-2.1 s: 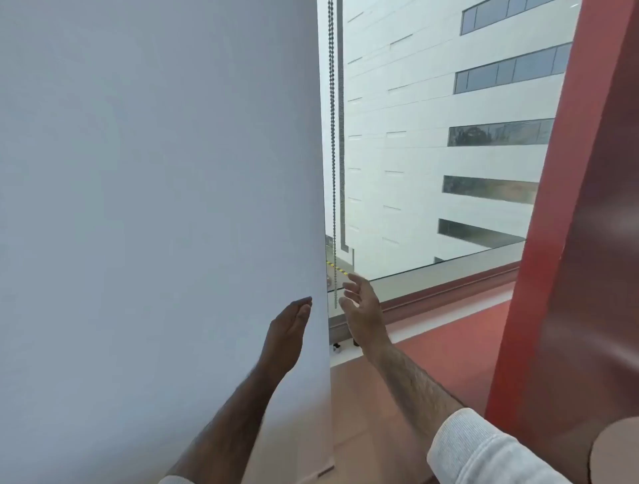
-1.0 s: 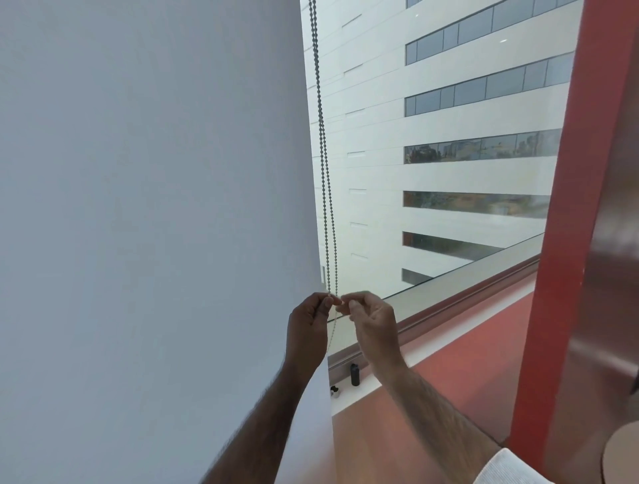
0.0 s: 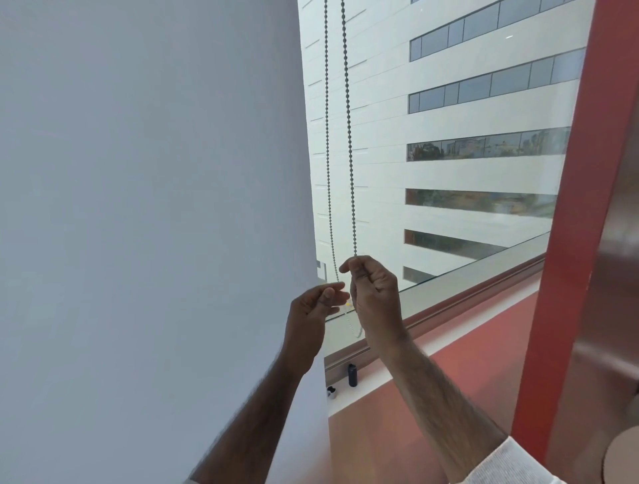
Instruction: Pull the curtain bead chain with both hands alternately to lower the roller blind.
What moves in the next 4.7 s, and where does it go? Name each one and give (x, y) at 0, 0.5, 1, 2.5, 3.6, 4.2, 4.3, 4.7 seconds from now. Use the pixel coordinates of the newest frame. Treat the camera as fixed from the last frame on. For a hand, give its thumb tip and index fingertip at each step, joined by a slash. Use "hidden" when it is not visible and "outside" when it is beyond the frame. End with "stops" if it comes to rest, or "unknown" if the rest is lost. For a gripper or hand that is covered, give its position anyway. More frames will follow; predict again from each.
bead chain loop: (351, 175) (341, 171) (328, 160) (335, 178) (353, 171) (350, 173) (345, 174) (345, 173)
light grey roller blind: (158, 239) (166, 236) (157, 223) (165, 236) (170, 226) (179, 223) (172, 227) (178, 223)
left hand: (327, 289)/(343, 284) (342, 243)/(358, 235) (329, 243)/(348, 244) (335, 246)/(356, 241) (351, 307)/(364, 319) (335, 252)/(349, 242) (343, 241)/(359, 234) (339, 253)/(359, 255)
right hand: (355, 264)/(342, 275) (349, 302)/(338, 313) (367, 265)/(348, 274) (342, 320)/(335, 333) (355, 238)/(339, 248) (356, 281)/(346, 295) (350, 294)/(342, 309) (339, 325)/(338, 341)

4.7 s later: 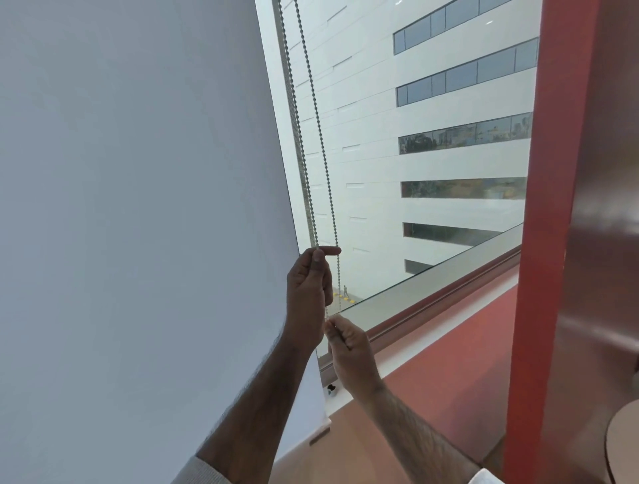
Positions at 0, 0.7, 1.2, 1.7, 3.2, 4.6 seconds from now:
bead chain loop: (318, 175) (319, 194) (325, 199) (316, 201) (300, 153) (302, 161)
light grey roller blind: (150, 237) (155, 263) (155, 275) (151, 267) (140, 209) (137, 195)
left hand: (318, 253)/(339, 254) (327, 291)/(346, 296) (331, 303)/(347, 308) (314, 261)/(333, 250) (319, 313)/(331, 315) (315, 286)/(333, 294)
right hand: (326, 324)/(324, 340) (345, 237)/(327, 252) (333, 240)/(323, 256) (329, 297)/(319, 307) (314, 244)/(301, 250) (343, 250)/(331, 250)

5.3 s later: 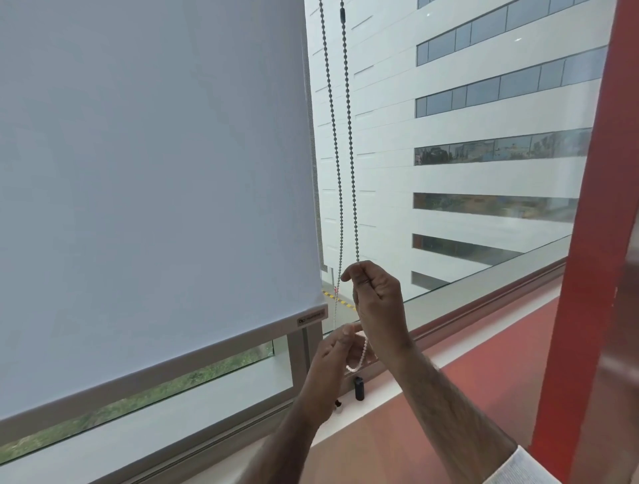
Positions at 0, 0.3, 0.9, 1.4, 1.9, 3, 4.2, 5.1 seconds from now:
bead chain loop: (352, 185) (345, 180) (342, 176) (345, 176) (359, 178) (324, 184) (346, 177) (340, 183)
light grey roller blind: (156, 190) (155, 176) (158, 153) (157, 132) (129, 126) (146, 86) (152, 3) outside
left hand: (346, 323)/(371, 335) (334, 279)/(354, 275) (342, 270)/(362, 284) (353, 332)/(366, 352) (334, 298)/(353, 299) (332, 268)/(345, 279) (355, 254)/(371, 243) (348, 321)/(364, 324)
right hand: (355, 269)/(344, 282) (349, 305)/(338, 314) (342, 351)/(339, 369) (357, 253)/(340, 251) (362, 256)/(352, 264) (371, 298)/(356, 312) (361, 319)/(349, 326) (355, 251)/(335, 255)

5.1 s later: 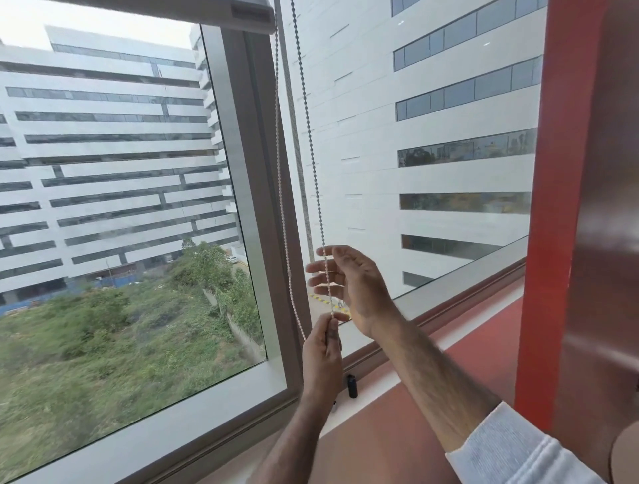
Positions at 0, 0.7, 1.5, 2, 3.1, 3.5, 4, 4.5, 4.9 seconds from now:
bead chain loop: (318, 190) (323, 192) (308, 176) (305, 183) (306, 183) stops
left hand: (333, 320)/(348, 322) (310, 267)/(325, 257) (320, 282)/(336, 291) (325, 322)/(328, 339) (317, 284)/(331, 290) (328, 314)/(341, 323) (310, 262)/(325, 247) (314, 250)/(333, 255) (324, 309)/(339, 317)
right hand: (335, 253)/(317, 258) (336, 306)/(329, 318) (348, 256)/(331, 262) (315, 257)/(303, 262) (344, 275)/(333, 269) (319, 254)/(307, 262) (325, 302)/(316, 311) (323, 329)/(317, 338) (330, 268)/(316, 267)

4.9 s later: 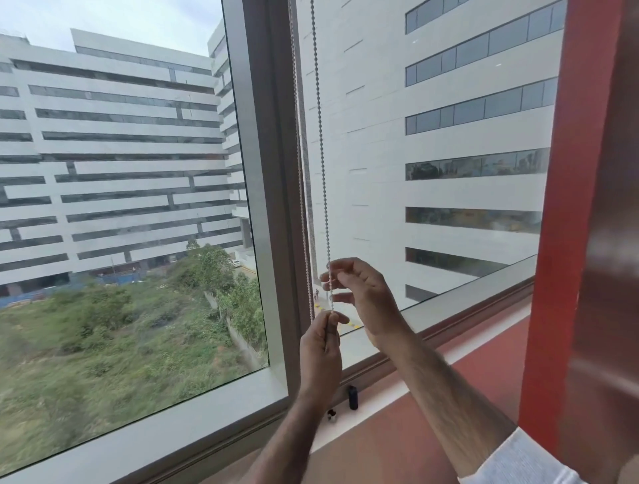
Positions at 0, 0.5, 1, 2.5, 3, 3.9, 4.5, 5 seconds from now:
bead chain loop: (324, 190) (343, 194) (332, 192) (330, 189) (324, 187) (335, 179) (337, 186) (334, 186)
left hand: (332, 316)/(346, 325) (337, 313)/(358, 319) (332, 264)/(350, 259) (314, 304)/(329, 298) (330, 270)/(346, 270) (337, 326)/(343, 336) (313, 308)/(326, 300) (336, 267)/(352, 263)
right hand: (341, 276)/(327, 274) (346, 265)/(337, 283) (337, 326)/(335, 345) (333, 294)/(323, 307) (332, 332)/(325, 341) (336, 253)/(328, 261) (342, 279)/(336, 287) (344, 322)/(335, 329)

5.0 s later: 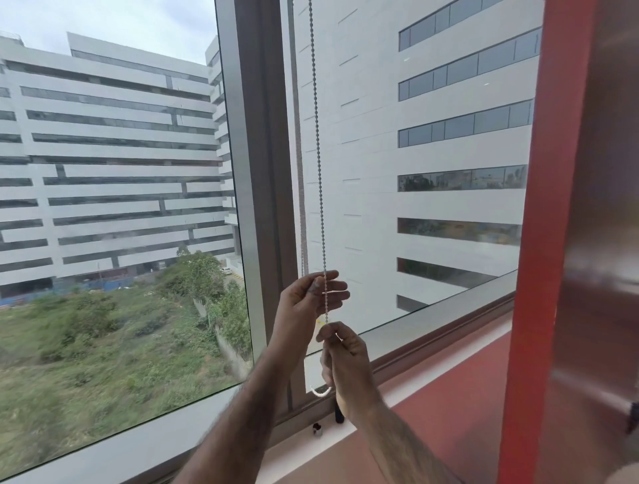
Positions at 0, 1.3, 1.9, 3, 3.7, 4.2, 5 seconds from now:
bead chain loop: (321, 200) (306, 202) (320, 194) (305, 194) (318, 191) (320, 194) (297, 192)
left hand: (320, 280)/(337, 276) (305, 339)/(319, 348) (319, 271)/(335, 265) (302, 303)/(318, 315) (292, 295)/(312, 290) (321, 249)/(341, 249) (299, 301)/(310, 315)
right hand: (328, 335)/(318, 342) (305, 266)/(291, 271) (323, 314)/(314, 327) (311, 244)/(292, 252) (320, 270)/(307, 283) (322, 301)/(317, 323) (309, 340)/(300, 343)

